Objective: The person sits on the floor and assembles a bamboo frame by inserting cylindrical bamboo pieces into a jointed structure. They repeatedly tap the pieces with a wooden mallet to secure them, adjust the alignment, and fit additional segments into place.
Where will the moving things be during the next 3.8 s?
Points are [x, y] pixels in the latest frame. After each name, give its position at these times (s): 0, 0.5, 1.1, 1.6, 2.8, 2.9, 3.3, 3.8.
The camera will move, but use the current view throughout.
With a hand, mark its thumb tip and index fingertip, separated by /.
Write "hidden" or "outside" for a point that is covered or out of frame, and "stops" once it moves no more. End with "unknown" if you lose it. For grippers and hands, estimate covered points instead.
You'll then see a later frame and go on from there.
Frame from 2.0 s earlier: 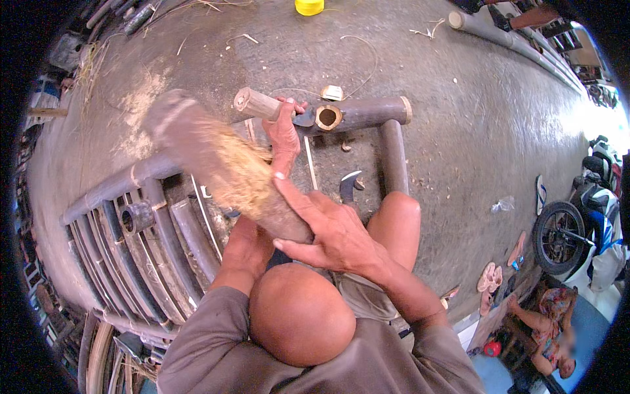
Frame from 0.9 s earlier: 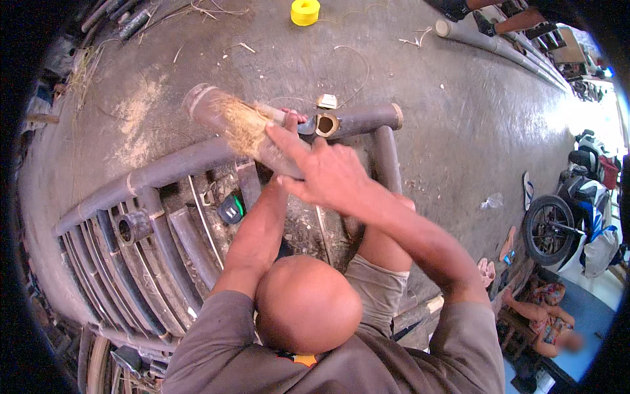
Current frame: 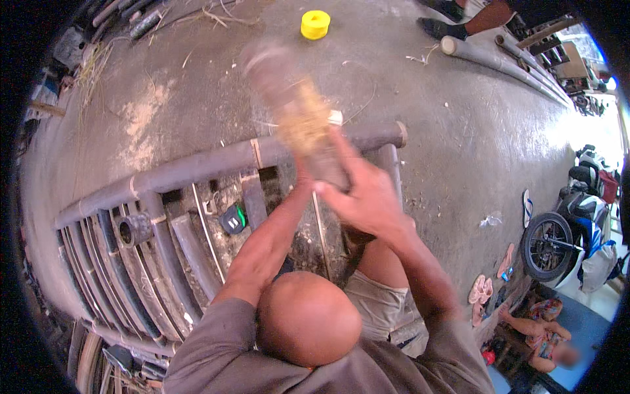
thick frayed bamboo mallet: [300, 118] [461, 205] [490, 191] [426, 171] [424, 176] [447, 175] [436, 174] [445, 190]
wooden-handled chisel: [342, 140] [392, 150] [388, 142] [381, 142] [373, 144] [377, 141] [374, 141] [339, 122]
left hand: [308, 139]/[321, 132] [396, 160]/[392, 143] [392, 151]/[385, 139] [388, 154]/[380, 139] [382, 151]/[376, 138] [381, 151]/[376, 138] [378, 151]/[375, 137] [347, 132]/[334, 117]
right hand: [324, 190]/[340, 130] [438, 234]/[458, 217] [460, 218]/[480, 204] [408, 202]/[437, 181] [417, 196]/[440, 176] [437, 189]/[451, 181] [425, 188]/[439, 175] [436, 209]/[456, 194]

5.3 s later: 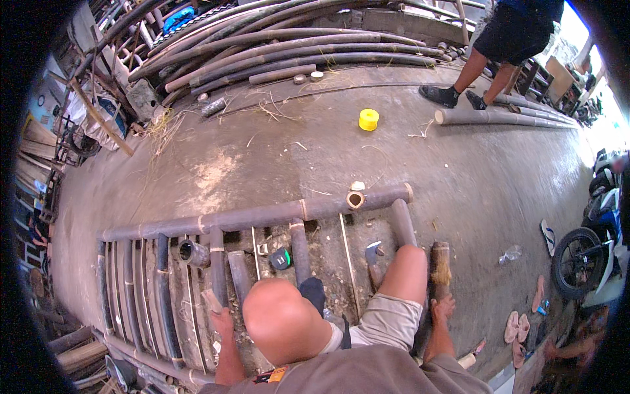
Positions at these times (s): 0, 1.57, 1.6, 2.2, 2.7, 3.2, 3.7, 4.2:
thick frayed bamboo mallet: [439, 286] [442, 268] stops
wooden-handled chisel: [217, 308] [218, 326] [217, 328] hidden hidden hidden hidden hidden
curved carving knife with wooden handle: [373, 264] [395, 273] [391, 273] [380, 247] [408, 233] [411, 231] [391, 218] [356, 222]
left hand: [225, 307]/[217, 307] [219, 330]/[211, 324] [220, 330]/[212, 325] [270, 263]/[257, 247] [305, 263]/[296, 242] [305, 265]/[295, 246] [351, 216]/[343, 191] [356, 218]/[346, 194]
right hand: [434, 301]/[450, 295] [390, 275]/[396, 269] [389, 276]/[395, 271] [373, 243]/[384, 242] [400, 235]/[411, 235] [404, 232]/[414, 234] [386, 220]/[389, 217] [350, 224]/[353, 223]

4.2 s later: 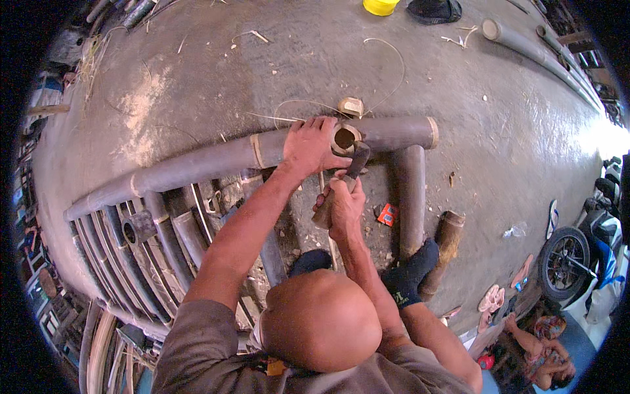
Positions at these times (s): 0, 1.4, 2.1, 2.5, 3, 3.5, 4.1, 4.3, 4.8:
curved carving knife with wooden handle: [344, 182] [323, 167] [350, 178] [326, 165] [373, 170] [364, 171] [313, 155] [370, 169] [371, 60]
left hand: [344, 160]/[331, 118] [329, 151]/[319, 123] [333, 154]/[327, 121] [330, 142]/[321, 122] [350, 147]/[331, 125] [315, 163]/[298, 121] [307, 160]/[297, 122] [321, 151]/[306, 116] [347, 35]/[368, 65]
right hand: [333, 181]/[338, 174] [324, 151]/[316, 157] [339, 184]/[349, 176] [324, 142]/[321, 150] [364, 177]/[371, 171] [360, 179]/[366, 169] [319, 126]/[313, 134] [351, 163]/[362, 154] [360, 40]/[363, 32]

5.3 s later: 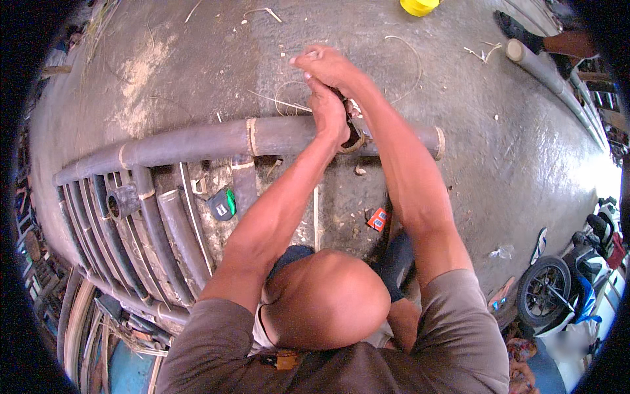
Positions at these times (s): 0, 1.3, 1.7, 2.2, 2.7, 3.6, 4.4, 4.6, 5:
curved carving knife with wooden handle: [335, 94] [370, 90] [291, 142] [326, 99] [385, 108] [312, 100] [341, 90] [362, 96] [393, 130]
left hand: [307, 70]/[344, 81] [363, 71]/[363, 75] [294, 125]/[320, 124] [303, 78]/[335, 81] [388, 83]/[386, 112] [314, 107]/[320, 113] [318, 68]/[348, 82] [350, 66]/[368, 97] [407, 114]/[398, 130]
right hand: [292, 61]/[300, 59] [365, 50]/[368, 49] [255, 134]/[250, 120] [282, 74]/[290, 67] [389, 59]/[392, 64] [282, 83]/[287, 71] [294, 64]/[298, 62] [333, 52]/[338, 48] [412, 89]/[417, 88]

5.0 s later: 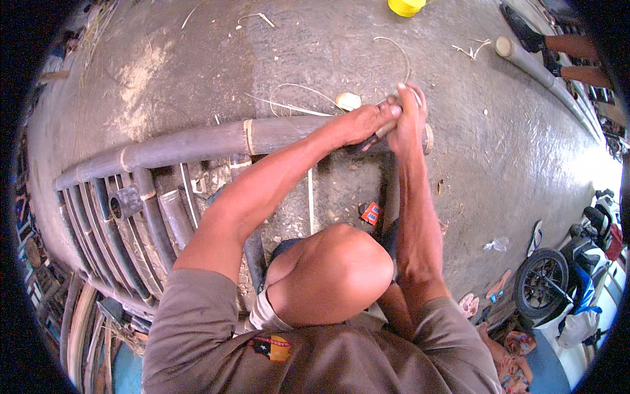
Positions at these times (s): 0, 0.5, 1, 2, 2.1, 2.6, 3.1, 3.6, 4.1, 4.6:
curved carving knife with wooden handle: [384, 129] [350, 93] [327, 100] [314, 98] [301, 112] [397, 129] [338, 176] [337, 172] [362, 138] [334, 181]
left hand: [396, 113]/[389, 129] [349, 73]/[348, 102] [304, 88]/[335, 104] [316, 89]/[326, 103] [299, 109]/[315, 117] [410, 97]/[392, 118] [326, 153]/[327, 111] [353, 158]/[329, 118] [357, 140]/[331, 116] [341, 154]/[330, 114]
right hand: [401, 90]/[406, 88] [343, 54]/[347, 52] [283, 77]/[288, 72] [286, 66]/[287, 64] [259, 96]/[257, 92] [410, 132]/[426, 113] [317, 191]/[332, 175] [320, 182]/[329, 170] [370, 164]/[373, 149] [323, 176]/[325, 175]

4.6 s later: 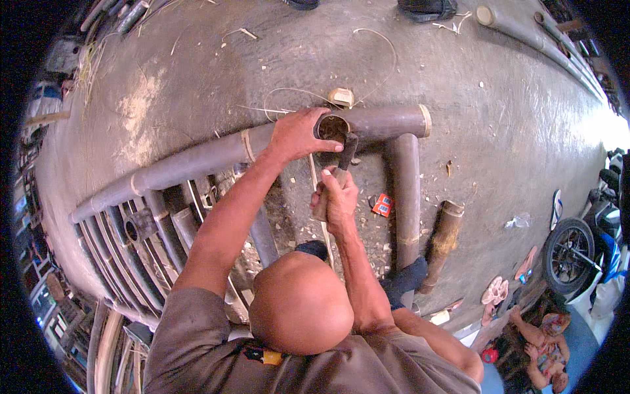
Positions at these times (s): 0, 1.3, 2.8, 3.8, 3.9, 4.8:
curved carving knife with wooden handle: [338, 177] [359, 144] [305, 149] [354, 134] [354, 137] [323, 164]
left hand: [340, 149]/[324, 113] [339, 142]/[322, 112] [313, 136]/[313, 121] [322, 127]/[306, 121] [316, 124]/[302, 120] [295, 113]/[285, 113]
right hand: [325, 173]/[328, 173] [361, 165]/[364, 149] [303, 123]/[300, 127] [360, 151]/[360, 134] [358, 152]/[360, 134] [323, 146]/[320, 155]

